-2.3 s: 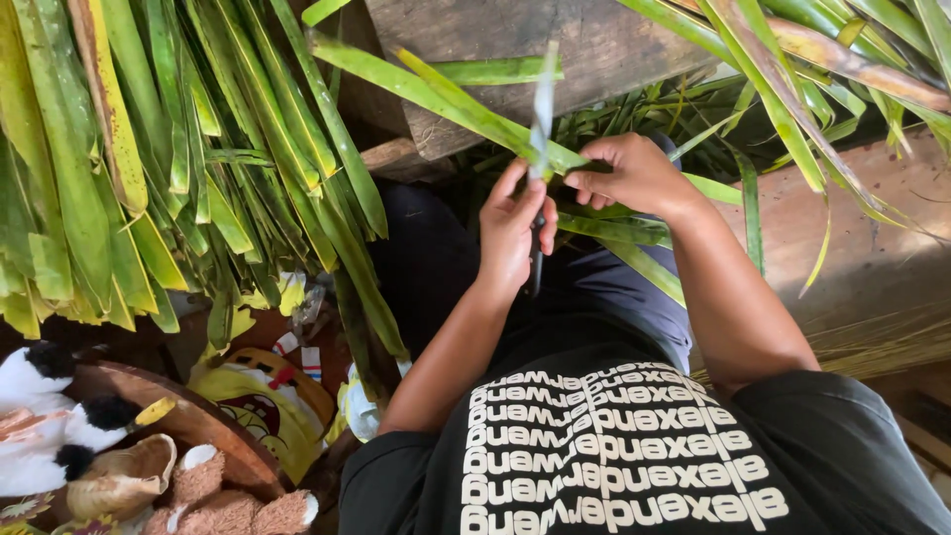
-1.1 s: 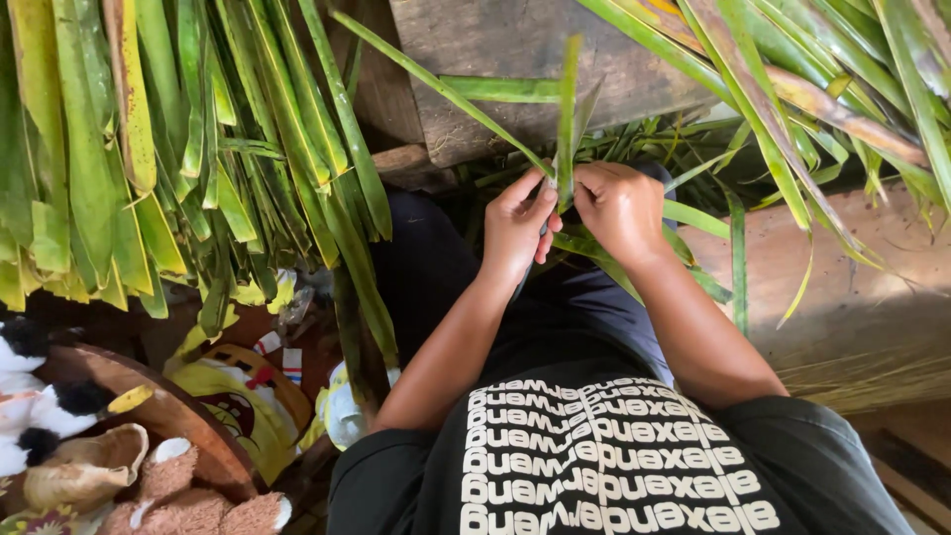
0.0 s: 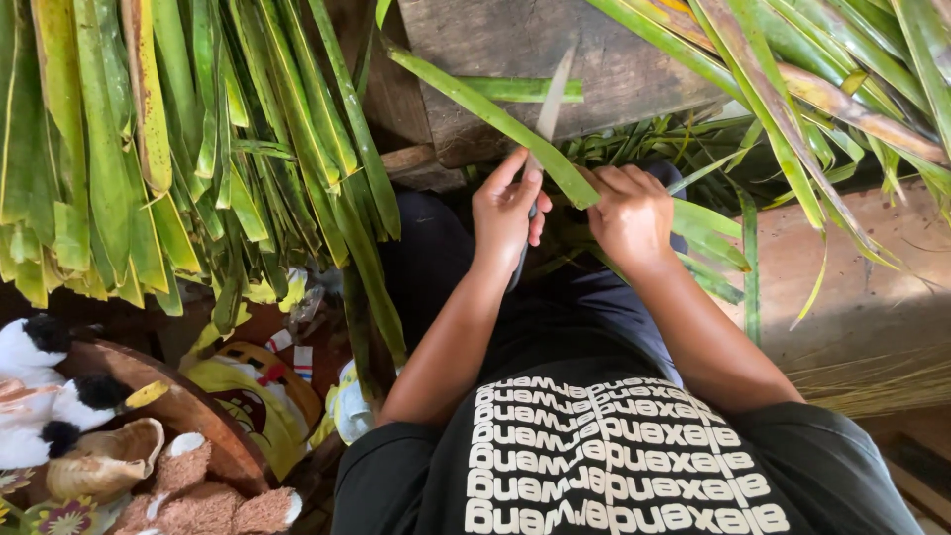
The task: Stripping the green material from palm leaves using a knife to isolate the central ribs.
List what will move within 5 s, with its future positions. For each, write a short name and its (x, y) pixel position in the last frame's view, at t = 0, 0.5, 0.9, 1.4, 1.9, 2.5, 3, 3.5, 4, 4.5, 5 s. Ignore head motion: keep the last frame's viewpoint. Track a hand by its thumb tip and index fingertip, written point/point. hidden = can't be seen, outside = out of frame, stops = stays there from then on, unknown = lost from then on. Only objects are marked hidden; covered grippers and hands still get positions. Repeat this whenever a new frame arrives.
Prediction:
black-handled knife: (538, 163) (557, 172) (506, 146) (542, 160) (491, 135) (514, 144) (583, 156) (542, 128) (542, 144) (534, 133) (520, 133)
palm leaf with thin central rib: (542, 153) (559, 164) (537, 171) (557, 175) (550, 163) (694, 137) (673, 67) (567, 119) (553, 138) (543, 149) (540, 146)
left hand: (535, 171)/(521, 144) (556, 186)/(544, 158) (507, 163)/(491, 138) (540, 176)/(528, 150) (492, 148)/(475, 123) (524, 161)/(518, 144) (585, 189)/(599, 159) (546, 148)/(527, 105) (545, 161)/(529, 124) (533, 155)/(514, 121) (521, 153)/(506, 120)
right hand: (589, 184)/(580, 178) (575, 188)/(559, 180) (582, 195)/(573, 189) (573, 180)/(562, 173) (586, 181)/(577, 175) (745, 2)/(745, 2) (787, 18)/(794, 8) (653, 150)/(635, 155) (559, 142)/(554, 128) (558, 167)/(546, 164) (554, 162)/(544, 172)

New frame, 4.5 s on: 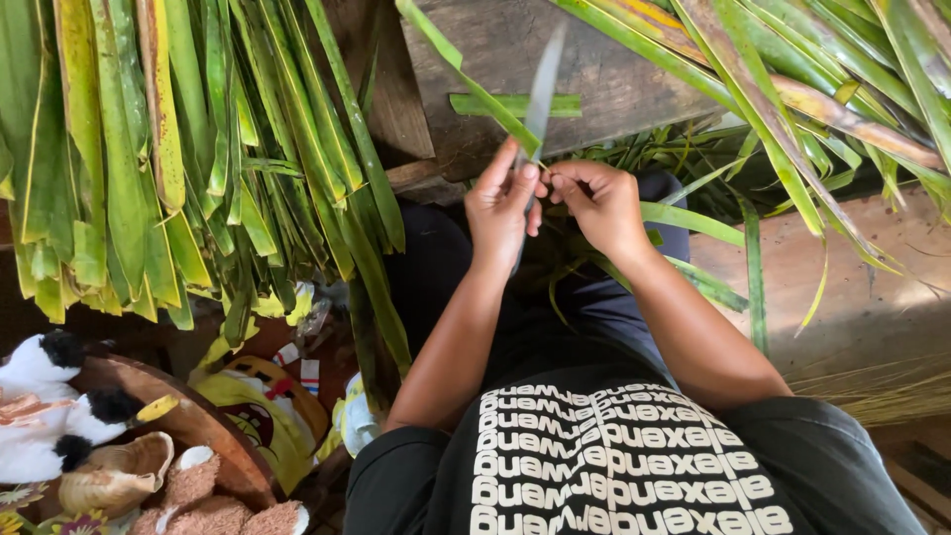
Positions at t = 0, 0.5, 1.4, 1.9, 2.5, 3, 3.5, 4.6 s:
black-handled knife: (532, 149) (518, 149) (516, 145) (522, 149) (508, 148) (517, 150) (572, 185) (526, 159)
palm leaf with thin central rib: (541, 163) (538, 161) (537, 170) (550, 179) (551, 175) (584, 174) (572, 154) (557, 187)
left hand: (531, 170)/(512, 137) (520, 168)/(505, 136) (518, 166)/(509, 134) (526, 169)/(515, 137) (510, 166)/(494, 129) (511, 165)/(509, 135) (571, 196)/(554, 142) (529, 169)/(495, 128)
right hand: (556, 181)/(544, 178) (552, 176)/(542, 186) (548, 186)/(544, 189) (561, 195)/(554, 192) (570, 193)/(564, 187) (594, 191)/(587, 181) (586, 168)/(576, 162) (569, 198)/(563, 193)

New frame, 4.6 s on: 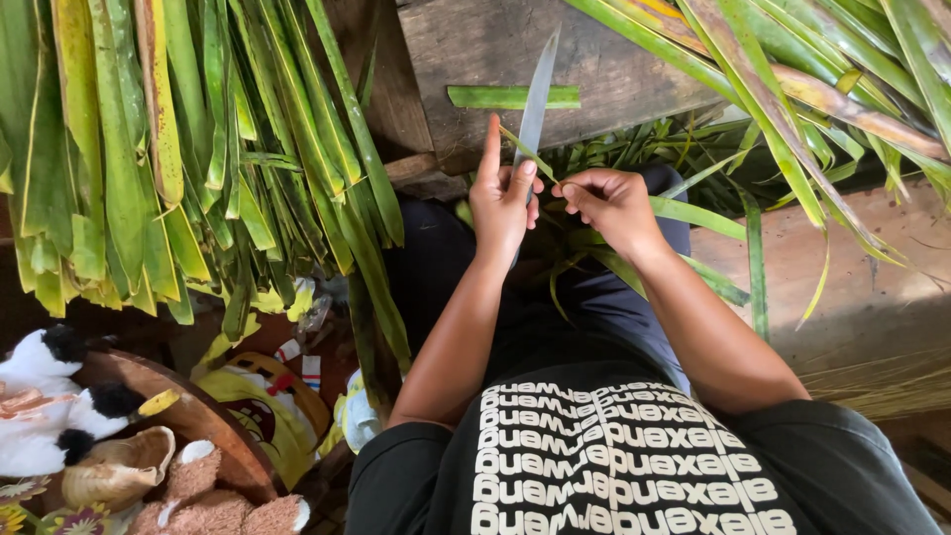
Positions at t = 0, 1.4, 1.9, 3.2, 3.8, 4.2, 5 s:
black-handled knife: (525, 153) (573, 198) (566, 188) (553, 183) (552, 182) (540, 169) (512, 155)
palm leaf with thin central rib: (556, 181) (568, 163) (567, 155) (567, 172) stops
left hand: (528, 163)/(492, 122) (576, 209)/(565, 159) (569, 197)/(558, 147) (556, 194)/(549, 143) (557, 194)/(549, 146) (542, 182)/(531, 142) (517, 161)/(505, 131)
right hand: (568, 192)/(562, 187) (589, 178)/(581, 175) (583, 172)/(577, 167) (584, 179)/(574, 173) stops

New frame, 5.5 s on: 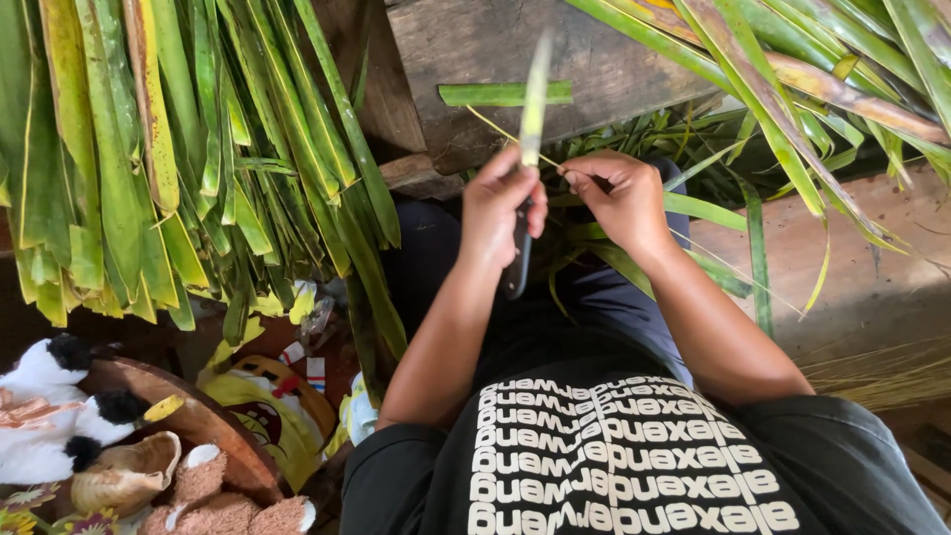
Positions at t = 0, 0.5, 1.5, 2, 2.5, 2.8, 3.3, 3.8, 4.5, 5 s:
black-handled knife: (529, 160) (508, 155) (499, 156) (505, 158) (533, 184) (524, 174) (536, 176) (537, 175) (515, 160) (510, 157)
palm leaf with thin central rib: (572, 172) (586, 189) (654, 204) (668, 123) (647, 90) (647, 103) (534, 128) (507, 128) (509, 131) (516, 133)
left hand: (533, 169)/(522, 139) (515, 162)/(502, 132) (506, 161)/(500, 146) (512, 165)/(505, 137) (541, 190)/(538, 174) (533, 183)/(534, 161) (541, 191)/(529, 141) (541, 188)/(532, 138) (517, 175)/(507, 133) (514, 173)/(503, 129)
right hand: (576, 176)/(565, 169) (571, 183)/(563, 177) (583, 180)/(572, 175) (596, 140)/(578, 150) (565, 143)/(569, 132) (594, 140)/(589, 134) (560, 194)/(551, 188) (562, 173)/(555, 166) (566, 175)/(560, 170) (571, 177)/(563, 173)

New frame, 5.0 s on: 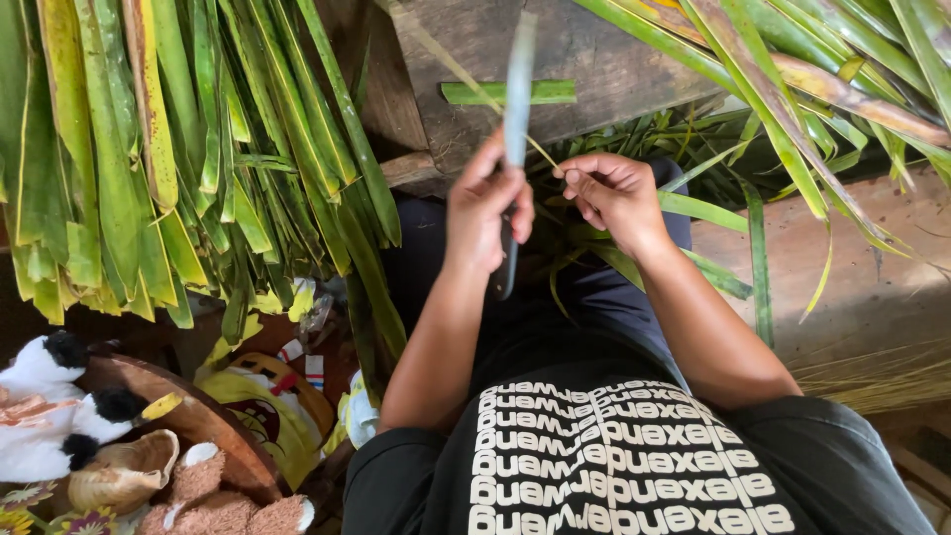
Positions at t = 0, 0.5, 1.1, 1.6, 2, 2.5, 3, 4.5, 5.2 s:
black-handled knife: (514, 155) (543, 173) (513, 151) (543, 168) (540, 169) (525, 162) (528, 164) (557, 182) (516, 159)
palm leaf with thin central rib: (520, 131) (520, 132) (525, 148) (528, 128) (526, 133) (531, 146) (536, 149) (545, 149) (545, 163)
left hand: (518, 171)/(507, 126) (547, 187)/(541, 138) (514, 165)/(506, 129) (547, 184)/(529, 129) (546, 182)/(529, 129) (530, 178)/(512, 131) (535, 175)/(515, 128) (561, 188)/(552, 143) (521, 172)/(505, 135)

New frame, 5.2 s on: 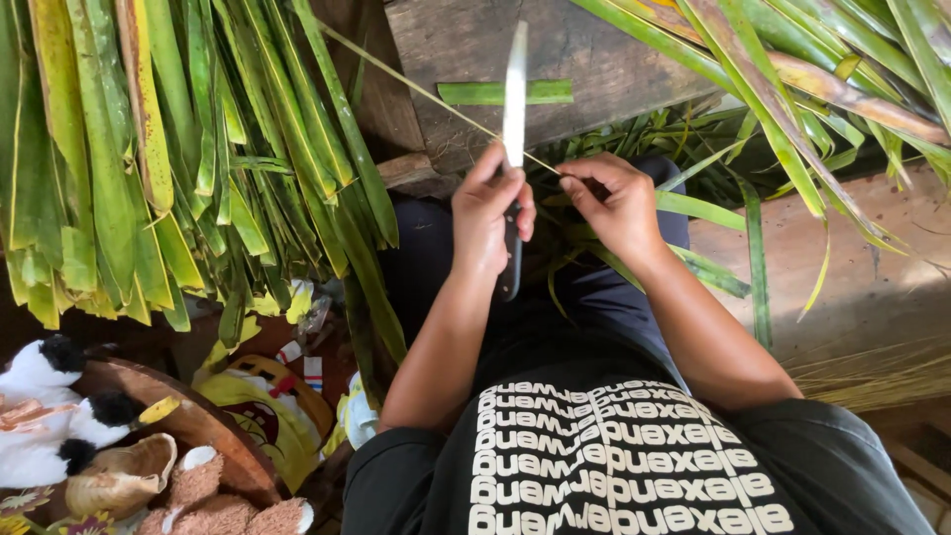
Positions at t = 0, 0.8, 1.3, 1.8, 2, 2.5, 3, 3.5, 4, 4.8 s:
black-handled knife: (513, 160) (522, 166) (508, 158) (527, 165) (556, 191) (542, 175) (520, 160) (560, 191) (511, 151) (535, 164)
palm leaf with thin central rib: (542, 163) (549, 168) (551, 167) (556, 166) (553, 147) (563, 169) (565, 176) (568, 154) (568, 167) (565, 159)
left hand: (518, 173)/(501, 136) (528, 177)/(511, 134) (515, 168)/(500, 131) (533, 174)/(519, 133) (565, 193)/(551, 145) (544, 179)/(534, 139) (522, 169)/(511, 131) (567, 196)/(553, 147) (516, 161)/(496, 119) (540, 174)/(521, 131)

